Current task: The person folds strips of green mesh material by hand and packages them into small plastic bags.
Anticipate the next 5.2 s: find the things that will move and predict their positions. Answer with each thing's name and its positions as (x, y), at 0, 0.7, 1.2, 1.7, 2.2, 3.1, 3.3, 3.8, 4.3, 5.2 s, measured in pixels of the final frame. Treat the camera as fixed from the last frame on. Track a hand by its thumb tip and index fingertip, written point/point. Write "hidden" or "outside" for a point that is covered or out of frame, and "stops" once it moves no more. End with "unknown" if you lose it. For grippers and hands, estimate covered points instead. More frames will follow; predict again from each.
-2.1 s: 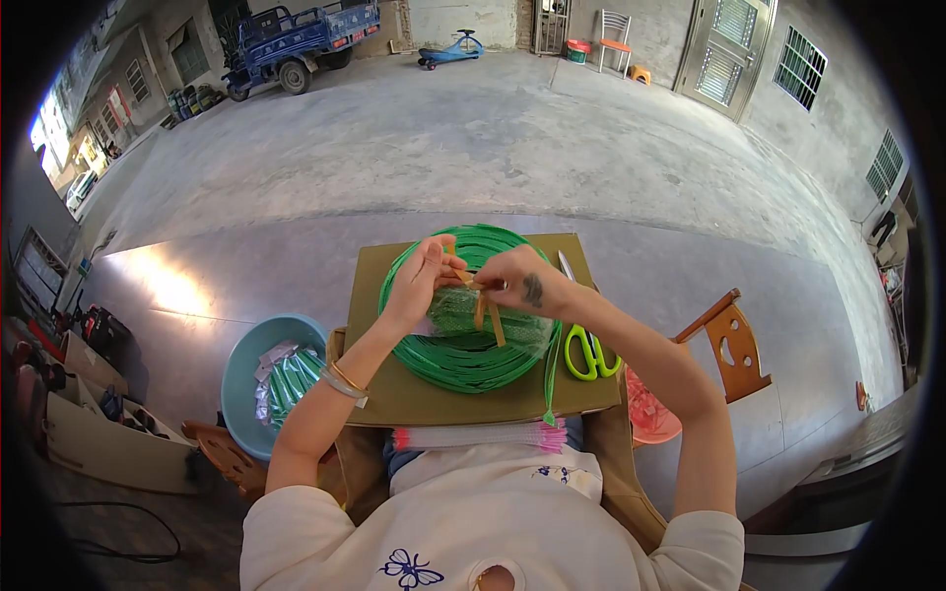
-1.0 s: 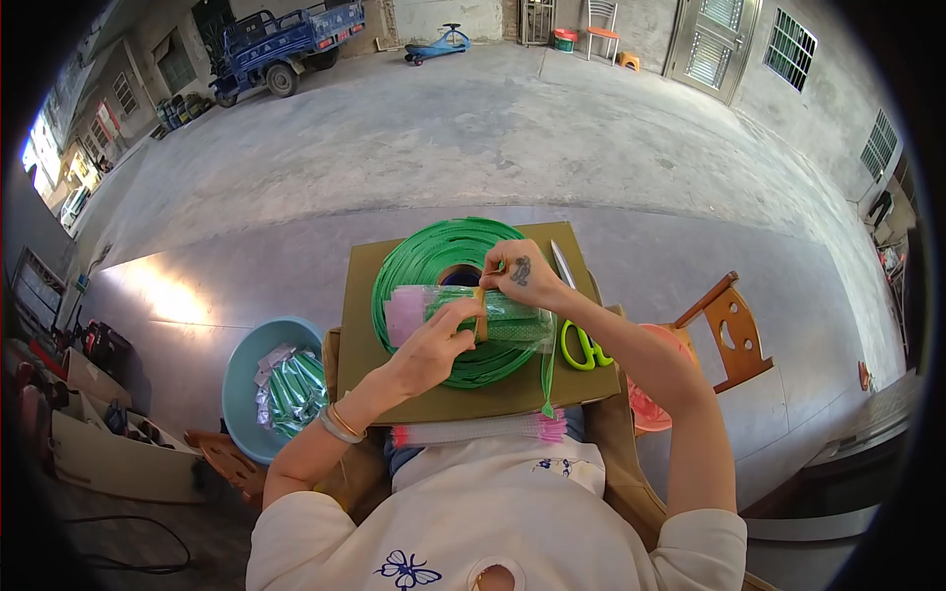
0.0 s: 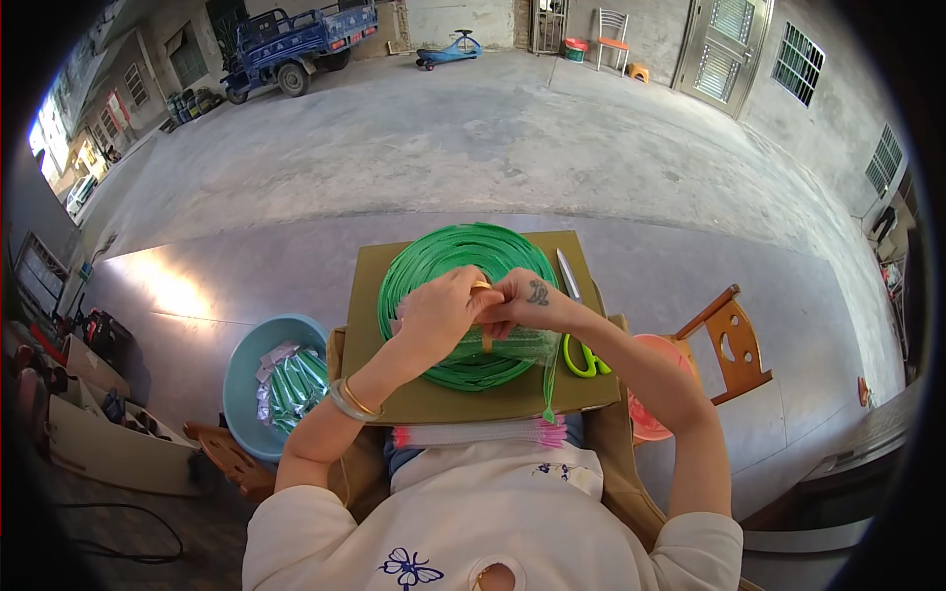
bundle of bagged green ribbons: (480, 340) (480, 338) (475, 328) (476, 332) (478, 332) (489, 328) (487, 329) (467, 307) (482, 289) (853, 385)
yellow ribbon tie: (485, 318) (486, 329) (484, 322) (488, 326) (486, 310) (498, 359) (493, 363) (489, 319) (501, 329) (846, 384)
left hand: (486, 294)/(480, 293) (484, 321)/(482, 311) (475, 312)/(484, 297) (483, 308)/(481, 297) (473, 305)/(473, 299) (484, 356)/(495, 292) (482, 352)/(494, 296) (481, 324)/(503, 326) (466, 287)/(471, 252) (401, 279)/(399, 251)
right hand: (478, 318)/(482, 323) (500, 328)/(501, 323) (491, 325)/(483, 315) (493, 313)/(491, 304) (503, 336)/(500, 333) (558, 298)/(538, 269) (553, 311)/(539, 271) (538, 331)/(494, 308) (500, 378)/(512, 275) (831, 361)/(832, 387)

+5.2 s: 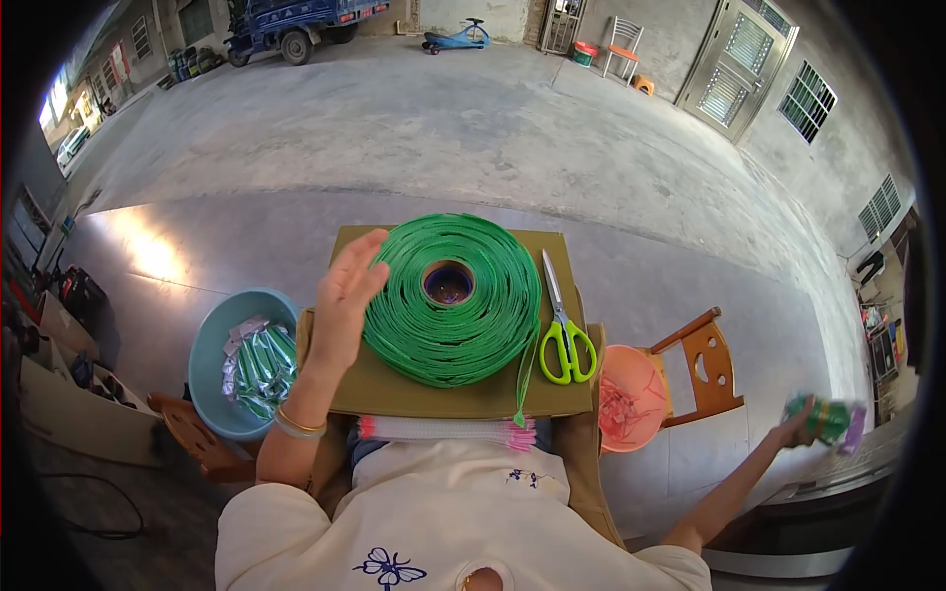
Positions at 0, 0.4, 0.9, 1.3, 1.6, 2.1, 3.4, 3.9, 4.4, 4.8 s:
bundle of bagged green ribbons: (825, 421) (632, 513) hidden hidden hidden hidden hidden hidden hidden hidden
green-handled scissors: (560, 324) (560, 324) (560, 324) (560, 324) (560, 324) (560, 324) (560, 324) (558, 322) (587, 337) (526, 376)
green dotted mesh strip: (525, 384) (525, 384) (525, 384) (511, 396) (561, 257) (292, 361) (325, 382) (342, 386) (400, 350) (381, 365)
left hand: (382, 267)/(383, 236) (282, 263)/(282, 242) (433, 372)/(437, 374) (540, 407)/(527, 394) (575, 270)/(571, 241) (195, 237)/(110, 239) (352, 373)/(351, 360) (431, 405)/(421, 394) (465, 275)/(464, 282) (459, 290)/(458, 293)
right hand: (806, 396)/(803, 420) (644, 499)/(644, 519) (657, 495)/(652, 503) (751, 443)/(747, 450) (772, 359)/(768, 355) (571, 334)/(586, 330) (547, 353)/(573, 343) (554, 346)/(575, 343) (612, 372)/(567, 380) (559, 419)/(524, 417)

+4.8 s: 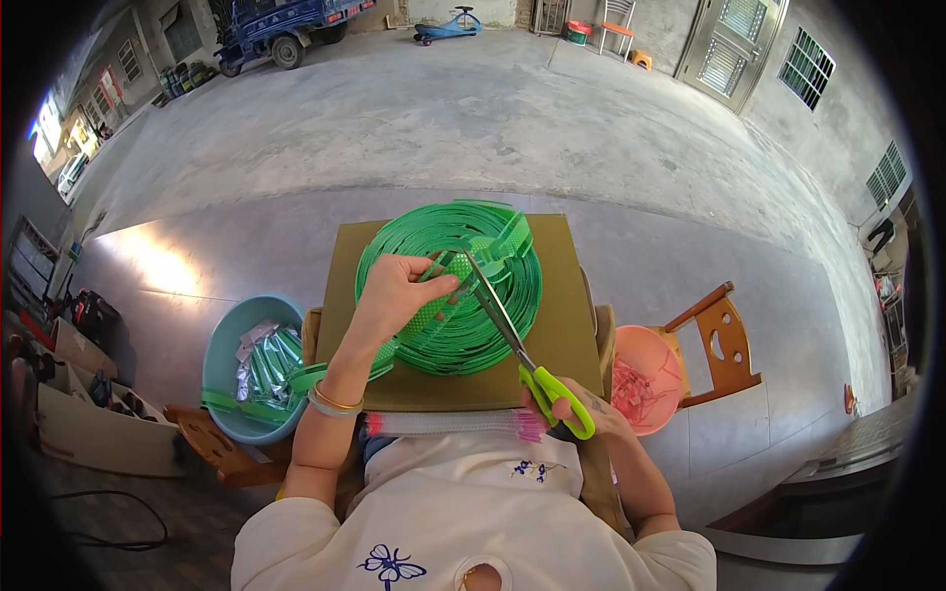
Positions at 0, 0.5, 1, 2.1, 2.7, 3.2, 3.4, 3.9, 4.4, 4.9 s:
green-handled scissors: (526, 365) (517, 364) (516, 365) (586, 305) (593, 325) stops
green dotted mesh strip: (370, 363) (318, 380) (318, 381) (303, 318) (503, 272) (497, 319) (488, 305) (489, 288) (504, 261) (497, 262)
left hand: (453, 281)/(453, 284) (456, 297)/(457, 296) (458, 302)/(459, 300) (346, 237)/(346, 237) (603, 214)/(592, 199) (524, 296)/(525, 280) (537, 275)/(555, 249) (516, 254)/(529, 241) (459, 282)/(470, 251) (346, 336)/(358, 329)
right hand: (562, 408)/(530, 406) (555, 410)/(522, 404) (551, 412)/(519, 404) (588, 337)/(601, 326) (563, 233)/(552, 208) (639, 199)/(626, 197) (583, 215)/(573, 214) (559, 243)/(505, 212) (535, 211)/(514, 221) (608, 195)/(593, 187)

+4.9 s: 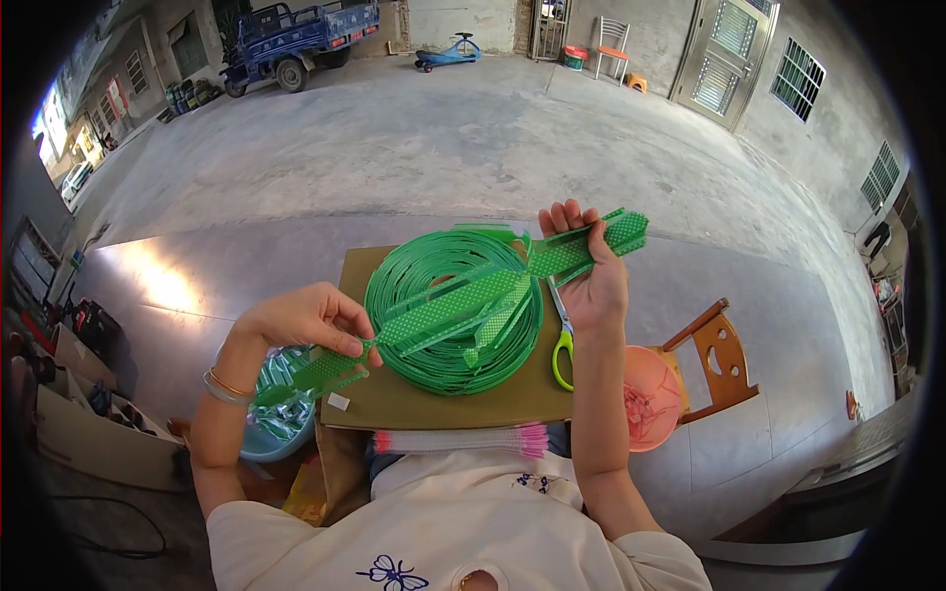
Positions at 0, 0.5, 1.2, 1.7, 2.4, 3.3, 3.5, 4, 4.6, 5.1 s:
green dotted mesh strip: (503, 284) (477, 256) (525, 254) (522, 284) (497, 293) (546, 307) (530, 313) (490, 333) (491, 344) (481, 316)
left hand: (362, 352)/(372, 347) (433, 248)/(446, 235) (487, 276)/(495, 275) (397, 348)/(402, 342) (528, 224)/(515, 225) (422, 382)/(433, 370) (450, 390)/(466, 359) (495, 280)/(500, 265) (483, 294)/(484, 295) (464, 279)/(467, 255)
right hand: (604, 221)/(589, 214) (542, 214)/(505, 209) (567, 200)/(557, 201) (602, 235)/(595, 228) (528, 243)/(470, 254) (615, 248)/(613, 239) (561, 264)/(555, 256) (541, 282)/(468, 284) (465, 350)/(451, 344) (486, 339)/(474, 311)

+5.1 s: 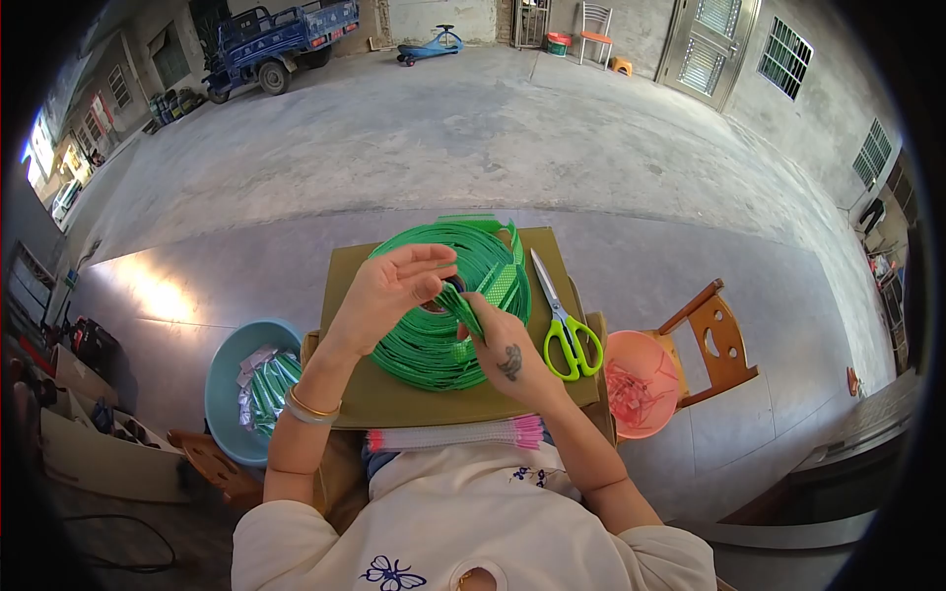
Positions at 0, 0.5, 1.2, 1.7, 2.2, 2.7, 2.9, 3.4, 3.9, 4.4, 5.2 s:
green dotted mesh strip: (464, 310) (463, 336) (502, 297) (508, 306) (532, 289) (537, 284) (473, 307) (552, 274) (536, 279) (567, 271) (522, 280)
small clear plastic bag: hidden hidden hidden hidden hidden hidden hidden hidden hidden (455, 368) (481, 310)
left hand: (440, 274)/(445, 249) (442, 308)/(459, 269) (455, 360)/(483, 345) (471, 336)/(476, 328) (488, 340)/(473, 302) (484, 351)/(482, 340) (460, 292)/(458, 263) (456, 429)/(466, 420) (452, 436)/(452, 432) (444, 390)/(431, 393) (436, 334)/(451, 286)
right hand: (471, 334)/(456, 305) (451, 337)/(464, 296) (518, 277)/(480, 276) (527, 277)/(484, 273) (524, 286)/(503, 277) (511, 296)/(491, 285) (476, 325)/(464, 320) (549, 274)/(533, 292) (532, 281)/(517, 299) (565, 267)/(541, 282) (519, 277)/(500, 284)

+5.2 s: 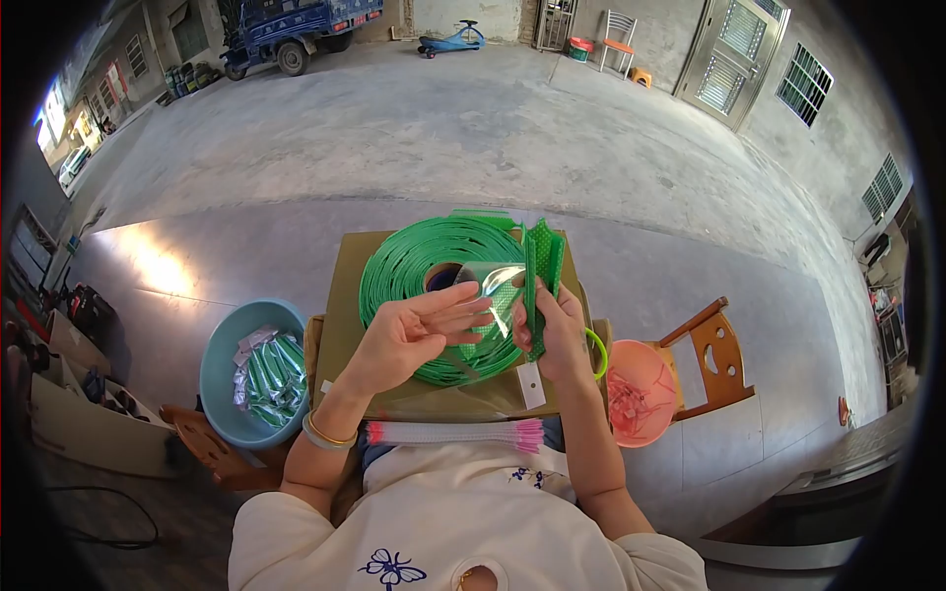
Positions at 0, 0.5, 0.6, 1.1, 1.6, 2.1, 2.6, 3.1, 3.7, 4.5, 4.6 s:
green dotted mesh strip: (541, 281) (454, 344) (451, 341) (462, 345) (468, 324) (448, 298) (431, 297) (411, 285) (431, 296) (471, 307) (471, 304)
small clear plastic bag: (500, 307) (413, 259) (419, 269) (408, 266) (450, 265) (433, 272) (411, 279) (403, 279) (426, 290) (471, 305) (471, 301)
left hand: (454, 328)/(472, 280) (404, 283)/(408, 252) (408, 280)/(409, 248) (437, 333)/(471, 304) (439, 320)/(463, 309) (432, 321)/(457, 300) (432, 321)/(448, 300) (442, 333)/(445, 282) (430, 303)/(427, 284) (479, 352)/(485, 360) (479, 353)/(485, 358)
right hand: (539, 277)/(519, 283) (453, 343)/(445, 369) (447, 347)/(440, 369) (460, 333)/(449, 354) (458, 324)/(450, 344) (469, 321)/(451, 346) (460, 330)/(461, 305) (432, 325)/(431, 302) (487, 349)/(486, 332) (489, 383)/(490, 365) (487, 389)/(491, 374)

